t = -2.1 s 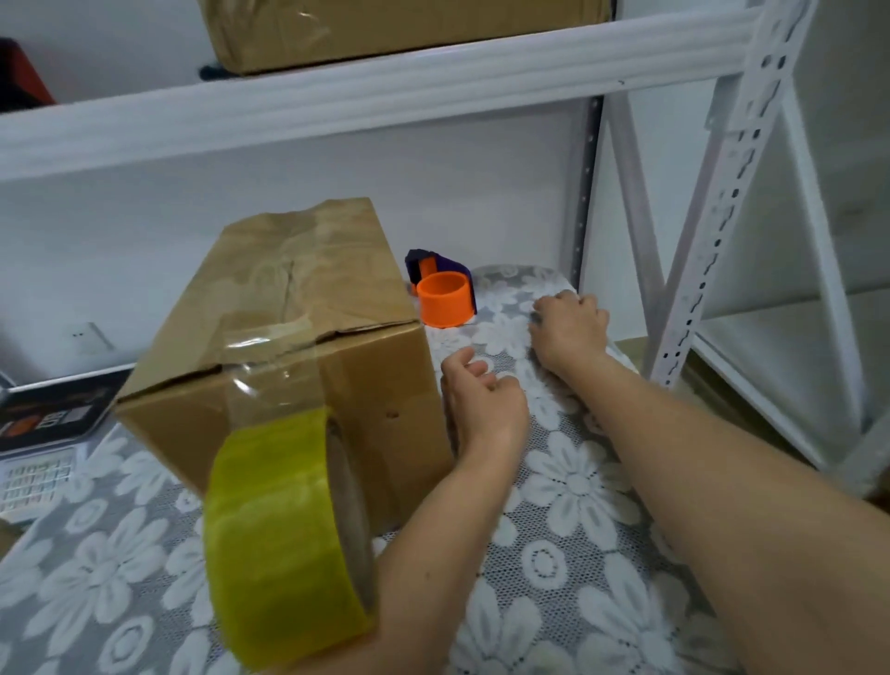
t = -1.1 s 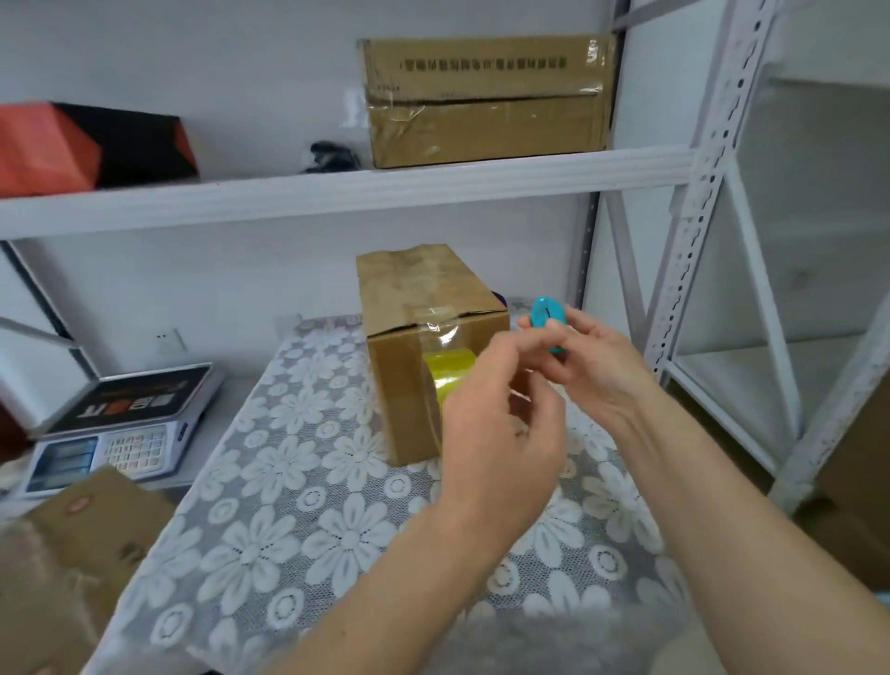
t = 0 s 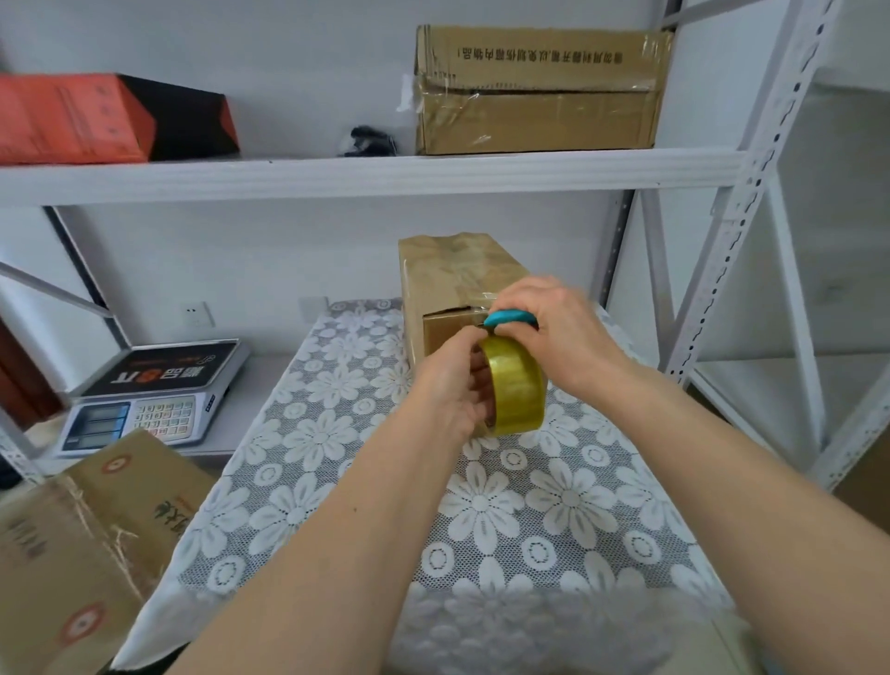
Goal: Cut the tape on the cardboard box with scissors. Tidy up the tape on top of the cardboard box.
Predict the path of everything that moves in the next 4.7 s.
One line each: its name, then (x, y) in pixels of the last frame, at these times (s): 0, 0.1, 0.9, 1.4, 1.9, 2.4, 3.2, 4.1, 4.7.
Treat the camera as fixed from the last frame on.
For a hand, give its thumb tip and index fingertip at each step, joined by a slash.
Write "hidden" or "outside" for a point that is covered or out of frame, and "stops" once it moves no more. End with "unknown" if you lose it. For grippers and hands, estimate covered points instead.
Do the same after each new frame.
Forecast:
small brown cardboard box: (456, 303) (456, 303) (456, 303) (456, 303) (456, 303) (456, 303) (456, 303) (462, 326) (450, 331)
yellow tape roll: (512, 384) (511, 383) (509, 384) (512, 382) (513, 381) (501, 392) (496, 465) (483, 467) (483, 467)
small teal cutter: (510, 320) (509, 320) (494, 320) (517, 316) (525, 316) (546, 322) (548, 455) stops
left hand: (497, 337)/(500, 352) (492, 333)/(499, 350) (492, 335)/(500, 345) (493, 333)/(497, 341) (506, 321)/(498, 337) (505, 334)/(505, 352) (506, 498)/(499, 483) (433, 324)/(426, 273) (398, 332)/(426, 290)
right hand: (497, 321)/(487, 314) (496, 319)/(486, 312) (484, 314)/(473, 309) (511, 312)/(498, 307) (520, 311)/(508, 307) (541, 325)/(532, 311) (539, 438)/(545, 432) (496, 277)/(484, 284) (416, 297)/(449, 277)

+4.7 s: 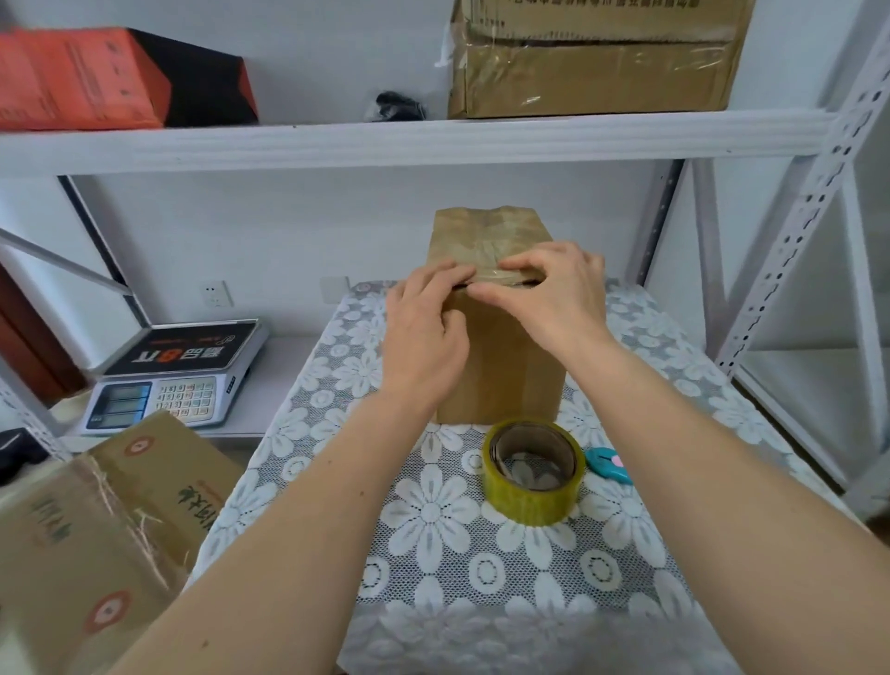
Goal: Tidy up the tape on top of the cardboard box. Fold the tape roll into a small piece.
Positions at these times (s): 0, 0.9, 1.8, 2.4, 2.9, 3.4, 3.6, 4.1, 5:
small brown cardboard box: (494, 317) (493, 318) (501, 316) (492, 316) (503, 311) (448, 300) (404, 315) (407, 327) (407, 327)
left hand: (441, 318)/(471, 271) (448, 305)/(475, 271) (458, 275)/(475, 270) (447, 273)/(470, 268) (454, 278)/(474, 267) (385, 280)/(373, 266) (339, 320)/(338, 306) (434, 429)/(442, 394) (510, 421)/(529, 450)
right hand: (464, 278)/(498, 256) (486, 283)/(509, 253) (508, 294)/(523, 252) (465, 296)/(520, 259) (530, 303)/(536, 259) (514, 313)/(512, 255) (484, 342)/(471, 282) (472, 418)/(515, 464) (540, 530)/(517, 488)

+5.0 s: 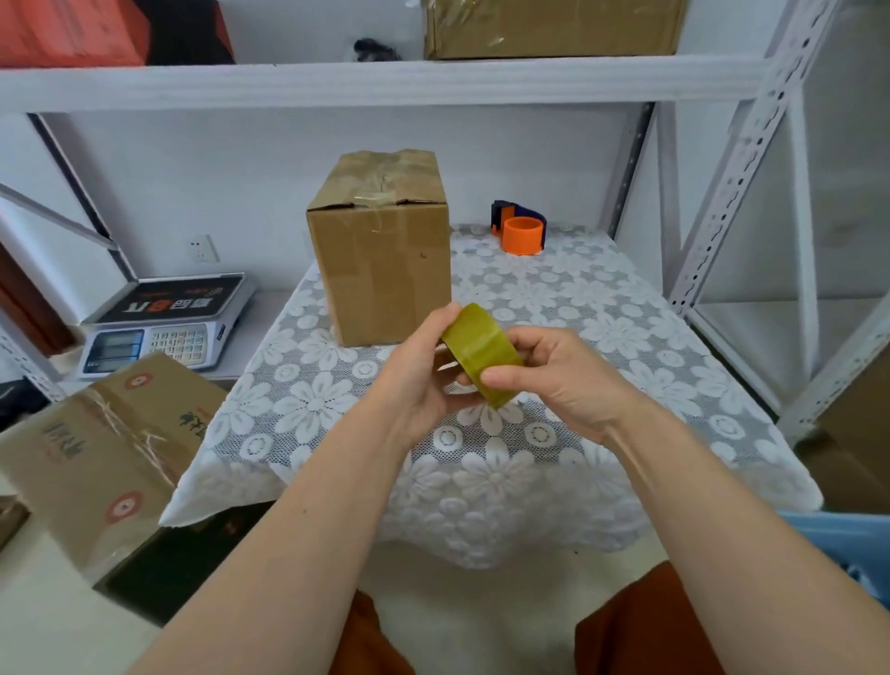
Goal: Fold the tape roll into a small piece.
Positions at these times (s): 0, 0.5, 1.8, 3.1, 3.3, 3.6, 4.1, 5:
yellow tape roll: (483, 355) (505, 347) (482, 342) (477, 332) (481, 332) (494, 334) (486, 332) (471, 334)
left hand: (463, 309)/(480, 335) (485, 304)/(500, 295) (472, 326)/(478, 314) (463, 314)/(480, 324) (468, 310)/(494, 333) (506, 369)/(484, 325) (482, 345)/(472, 308) (469, 346)/(482, 323)
right hand: (482, 382)/(467, 358) (497, 321)/(493, 344) (481, 355)/(460, 324) (477, 348)/(461, 313) (480, 352)/(467, 330) (503, 312)/(486, 341) (485, 336)/(464, 317) (477, 349)/(481, 338)

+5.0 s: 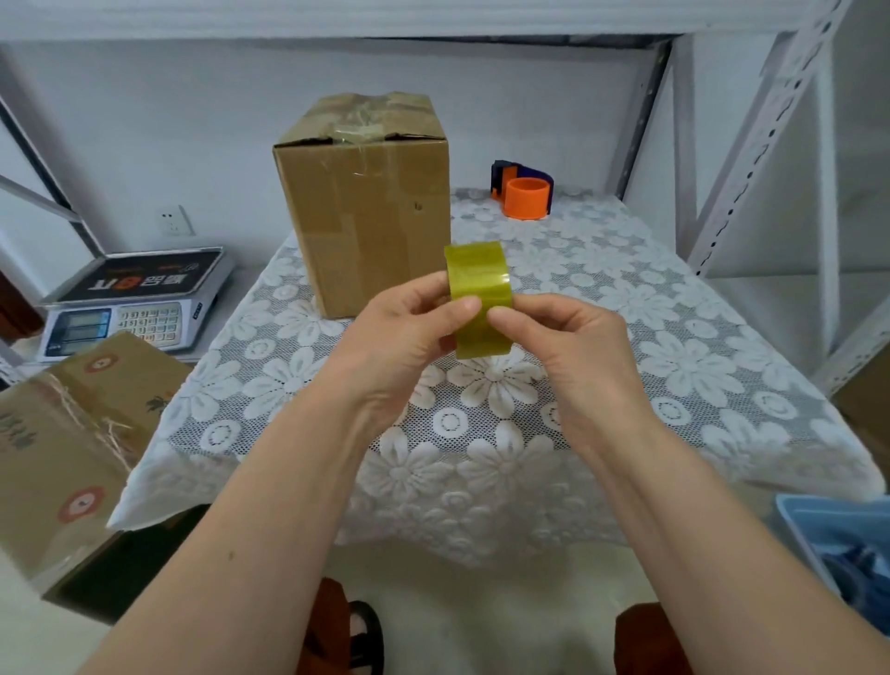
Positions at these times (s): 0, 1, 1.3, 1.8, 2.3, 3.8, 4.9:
yellow tape roll: (478, 298) (496, 297) (489, 297) (483, 292) (496, 310) (498, 325) (470, 297)
left hand: (478, 310)/(493, 283) (501, 339)/(485, 288) (485, 315)/(478, 283) (477, 319)/(470, 272) (503, 341)/(487, 280) (484, 308)/(480, 303) (447, 284)/(449, 281)
right hand: (488, 313)/(493, 300) (496, 318)/(483, 275) (493, 322)/(473, 273) (487, 301)/(478, 294) (507, 298)/(484, 300) (492, 289)/(476, 320) (476, 307)/(462, 289)

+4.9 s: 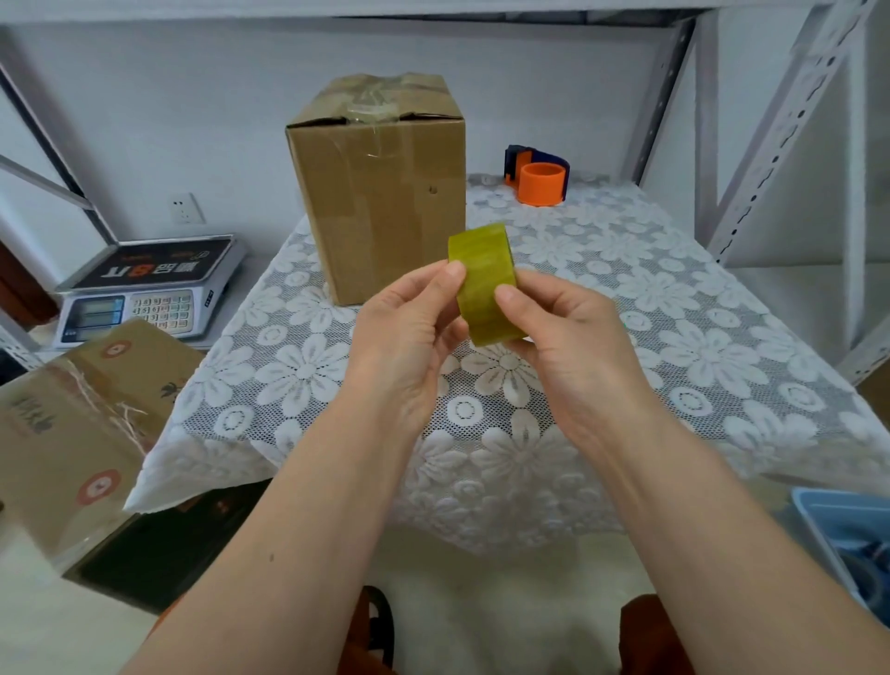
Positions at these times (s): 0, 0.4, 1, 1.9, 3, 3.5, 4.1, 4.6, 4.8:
yellow tape roll: (487, 283) (502, 278) (492, 268) (494, 290) (488, 300) (505, 302) (541, 282) (502, 281) (496, 283)
left hand: (463, 269)/(465, 266) (509, 334)/(493, 243) (488, 291)/(478, 259) (501, 305)/(493, 267) (476, 282)/(481, 287) (493, 273)/(507, 300) (563, 319)/(565, 265) (481, 261)/(504, 275) (500, 318)/(493, 277)
right hand: (493, 292)/(479, 274) (513, 270)/(495, 279) (502, 289)/(496, 244) (513, 284)/(513, 249) (504, 294)/(507, 277) (531, 296)/(525, 275) (580, 276)/(578, 268) (514, 304)/(520, 247) (511, 306)/(514, 257)

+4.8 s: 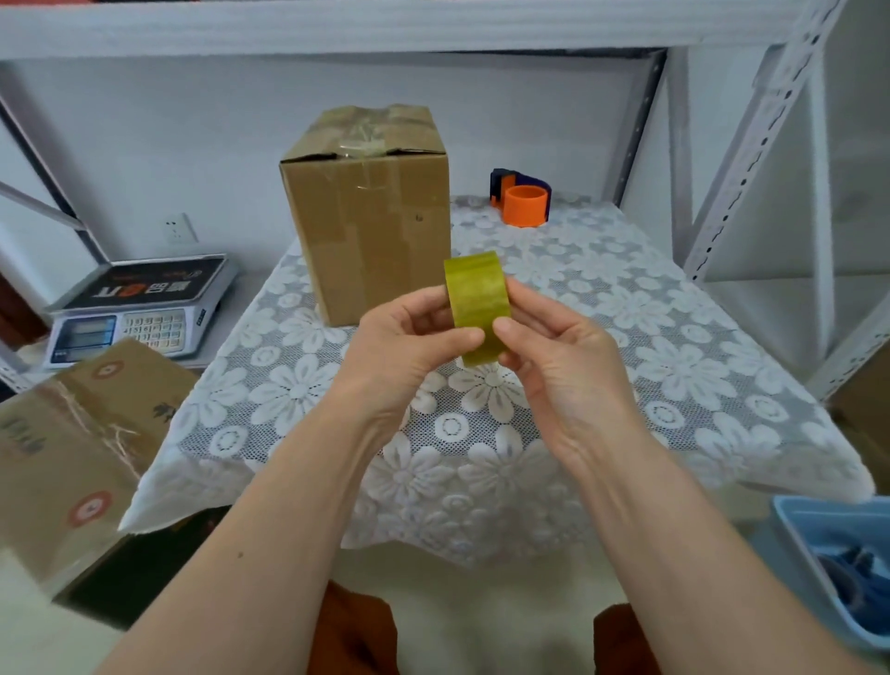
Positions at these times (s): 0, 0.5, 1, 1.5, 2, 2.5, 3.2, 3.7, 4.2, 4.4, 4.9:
yellow tape roll: (478, 306) (487, 308) (495, 310) (497, 293) (509, 309) (516, 311) (521, 305) (542, 310) (521, 307) (529, 308) (532, 321)
left hand: (482, 338)/(476, 299) (475, 288)/(493, 296) (485, 281)/(497, 292) (476, 276)/(488, 285) (552, 354)/(482, 246) (530, 333)/(490, 271) (512, 292)/(503, 311) (532, 332)/(523, 312) (508, 284)/(487, 324) (515, 300)/(505, 319) (516, 297)/(520, 314)
right hand: (492, 327)/(494, 282) (516, 308)/(518, 297) (523, 304)/(532, 298) (515, 293)/(509, 298) (500, 301)/(552, 270) (532, 305)/(553, 275) (533, 292)/(590, 279) (562, 288)/(553, 297) (525, 330)/(508, 278) (531, 317)/(524, 283) (544, 296)/(537, 284)

